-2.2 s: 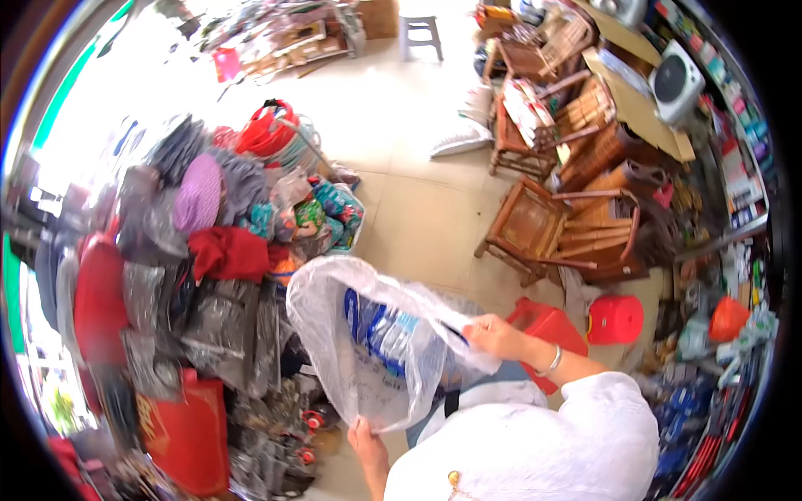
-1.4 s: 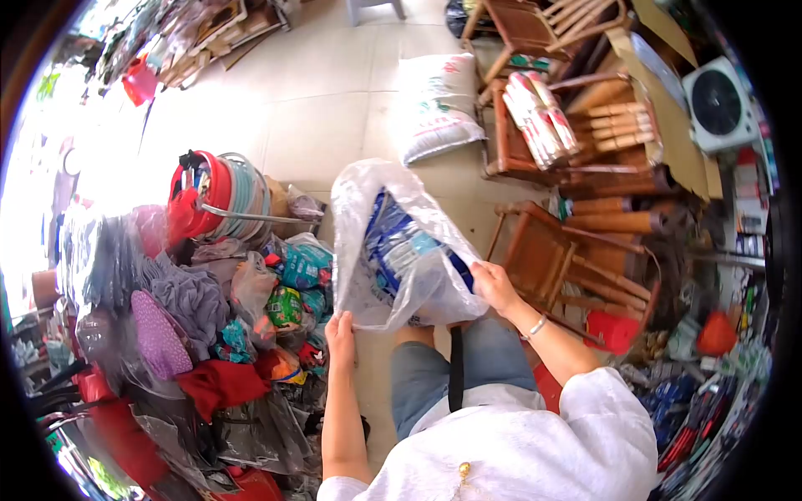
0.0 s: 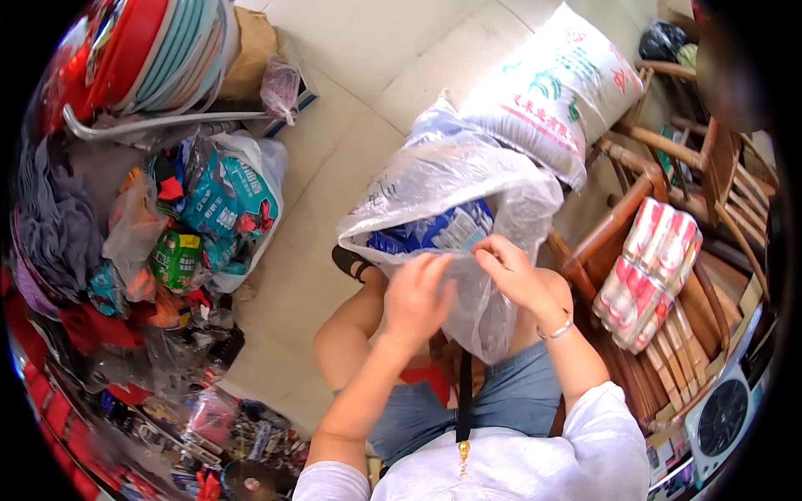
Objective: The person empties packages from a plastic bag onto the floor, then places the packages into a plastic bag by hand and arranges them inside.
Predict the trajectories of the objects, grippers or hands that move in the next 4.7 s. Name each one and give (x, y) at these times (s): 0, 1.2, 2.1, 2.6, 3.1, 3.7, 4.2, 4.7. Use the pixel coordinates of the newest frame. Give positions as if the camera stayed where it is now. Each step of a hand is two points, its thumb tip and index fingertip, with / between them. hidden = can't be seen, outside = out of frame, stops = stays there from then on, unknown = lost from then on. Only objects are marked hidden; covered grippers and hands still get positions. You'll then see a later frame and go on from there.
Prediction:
large translucent plastic bag with printed text: (451, 225) (441, 269) (356, 349) (374, 202) (376, 198) (387, 338) outside (258, 345)
left hand: (447, 280)/(446, 256) (449, 279)/(416, 287) (338, 299)/(343, 300) (371, 289)/(372, 289) (386, 292)/(388, 287) (322, 346)/(319, 346) outside (294, 484)/(284, 480)
right hand: (479, 254)/(477, 254) (495, 256)/(490, 255) (446, 215)/(422, 218) (498, 166)/(498, 165) (493, 184)/(490, 184) (523, 194)/(519, 199) (685, 488)/(670, 494) (536, 357)/(524, 348)

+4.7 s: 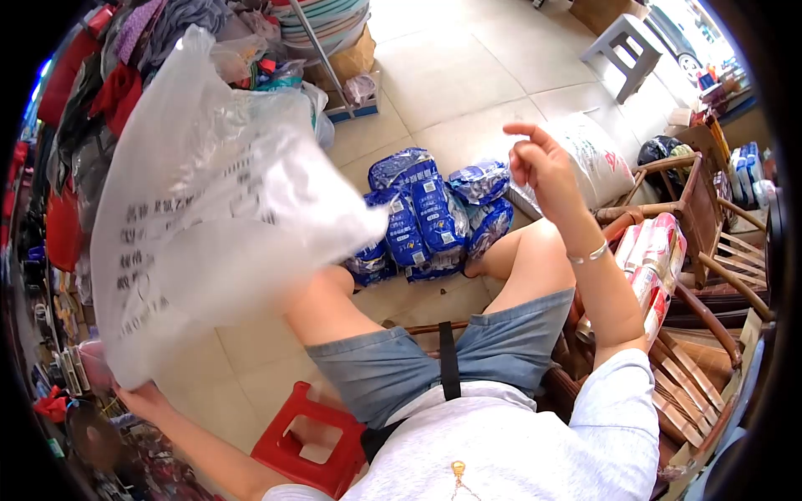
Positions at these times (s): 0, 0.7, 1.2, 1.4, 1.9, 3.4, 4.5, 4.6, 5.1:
large translucent plastic bag with printed text: (219, 207) (235, 265) (230, 256) (232, 260) (275, 262) (293, 242) stops
blue package of gloves: (439, 215) (439, 215) (439, 215) (439, 215) (439, 215) (443, 217) (418, 268) (407, 270) (411, 272)
left hand: (116, 378)/(111, 365) (153, 383)/(148, 376) (238, 281)/(187, 267) (266, 244)/(229, 224) (259, 287)/(245, 291) (388, 220)/(390, 224) (381, 282)/(373, 260) (359, 280)/(373, 264) (372, 297)/(375, 289)
right hand: (520, 147)/(505, 132) (452, 262)/(445, 242) (450, 282)/(448, 257) (454, 285)/(452, 263) (447, 280)/(444, 266) (455, 220)/(461, 207) (456, 299)/(465, 255) (455, 301)/(459, 259) (453, 297)/(447, 272)

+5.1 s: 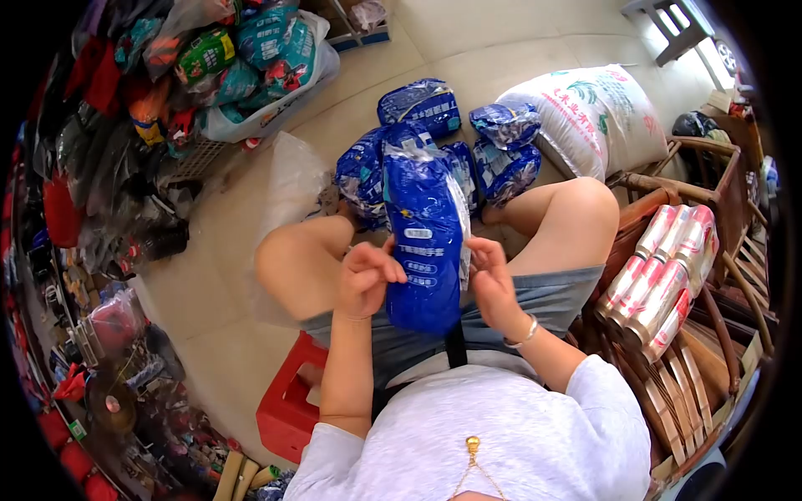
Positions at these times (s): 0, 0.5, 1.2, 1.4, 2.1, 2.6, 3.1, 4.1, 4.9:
large translucent plastic bag with printed text: (292, 188) (292, 188) (292, 188) (292, 188) (292, 188) (287, 195) (226, 142) (353, 129) (307, 139)
blue package of gloves: (424, 238) (415, 243) (411, 257) (415, 257) (458, 227) (457, 220) (459, 210) (459, 243) (397, 224)
left hand: (375, 273)/(379, 262) (375, 273)/(387, 248) (353, 279)/(379, 250) (355, 272)/(382, 247) (282, 199)/(256, 179) (282, 253)/(277, 252) (186, 199)/(188, 198) (285, 145)/(285, 130) (223, 262)/(192, 208)
right hand: (471, 275)/(466, 243) (420, 330)/(403, 312) (453, 264)/(461, 219) (457, 262)/(465, 219) (481, 211)/(474, 196) (481, 205)/(474, 195) (489, 210)/(479, 196) (486, 252)/(497, 211) (392, 160)/(373, 185)

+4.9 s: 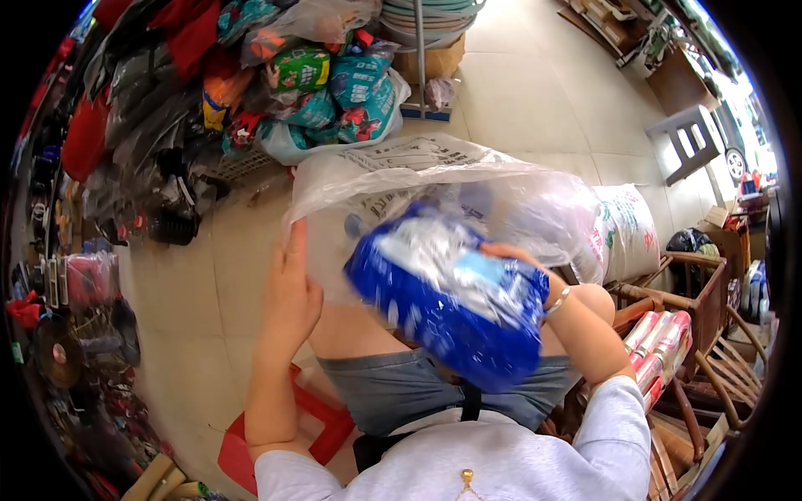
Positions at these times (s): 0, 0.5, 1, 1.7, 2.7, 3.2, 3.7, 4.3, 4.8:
large translucent plastic bag with printed text: (432, 207) (296, 229) (268, 219) (360, 192) (305, 186) (287, 181) (338, 195) (358, 185) (346, 165)
blue package of gloves: (447, 294) (425, 217) (368, 194) (360, 183) stops
blue package of gloves: hidden hidden hidden (447, 244) (414, 182) (341, 212) stops
blue package of gloves: (531, 225) (531, 225) (531, 225) (531, 225) (531, 225) (531, 225) (524, 218) (528, 229) (535, 209)
left hand: (304, 282)/(298, 220) (208, 290)/(189, 230) (208, 291)/(203, 238) (253, 257)/(265, 241) (277, 251)/(268, 215) (240, 256)/(231, 236) (243, 280)/(242, 263) (232, 267)/(242, 252) (253, 248)/(251, 228)
right hand: (486, 246)/(463, 260) (406, 180)/(418, 162) (373, 200)/(376, 178) (450, 274)/(466, 246) (446, 147)/(442, 155) (372, 226)/(368, 211) (516, 209)/(538, 203) (529, 217)/(552, 247) (559, 214)/(556, 213)

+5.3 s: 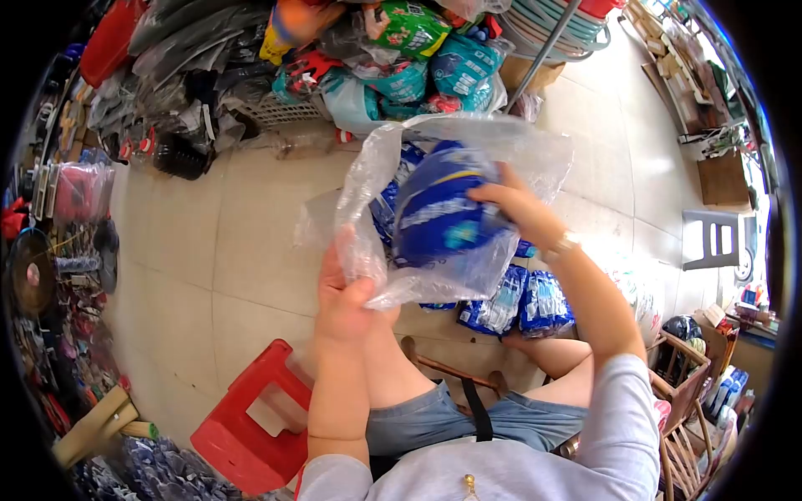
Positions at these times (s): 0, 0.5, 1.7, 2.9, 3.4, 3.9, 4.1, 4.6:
large translucent plastic bag with printed text: (432, 207) (426, 205) (438, 207) (468, 222) stops
blue package of gloves: (447, 207) (364, 233) (364, 233) (364, 233) hidden hidden hidden hidden
blue package of gloves: (545, 302) (545, 302) (547, 303) (537, 379) (526, 370) (541, 368) (530, 360) (512, 374)
left hand: (363, 288)/(343, 229) (345, 272)/(323, 225) (359, 264)/(341, 222) (518, 393)/(519, 356) (505, 394)/(506, 349) (520, 379)/(505, 329) (524, 358)/(524, 327) (518, 368)/(535, 350)
right hand: (474, 193)/(482, 169) (398, 273)/(399, 254) (557, 308)/(565, 323) (552, 378)/(568, 345) (560, 399)/(575, 370) (616, 387)/(592, 370) (514, 447)/(562, 415) (573, 438)/(601, 400)

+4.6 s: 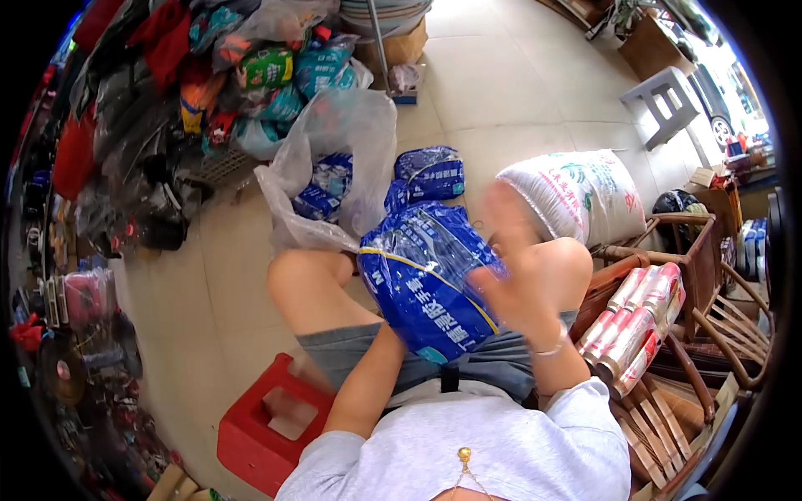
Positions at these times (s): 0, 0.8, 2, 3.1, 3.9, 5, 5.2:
large translucent plastic bag with printed text: (328, 173) (328, 173) (328, 173) (328, 173) (328, 173) (278, 196) (276, 200)
blue package of gloves: (432, 281) (431, 283) (454, 286) (411, 293) (429, 238) (263, 225) (265, 234)
left hand: (405, 258)/(432, 244) (384, 253)/(415, 238) (488, 323)/(483, 262) (393, 267)/(416, 253) (321, 188)/(317, 172) (198, 225)/(197, 217) (195, 233)/(189, 223)
right hand: (451, 285)/(456, 230) (434, 297)/(434, 251) (433, 268)/(434, 236) (428, 314)/(442, 260) (484, 258)/(468, 236) (259, 210)/(268, 204) (270, 239)/(276, 208)

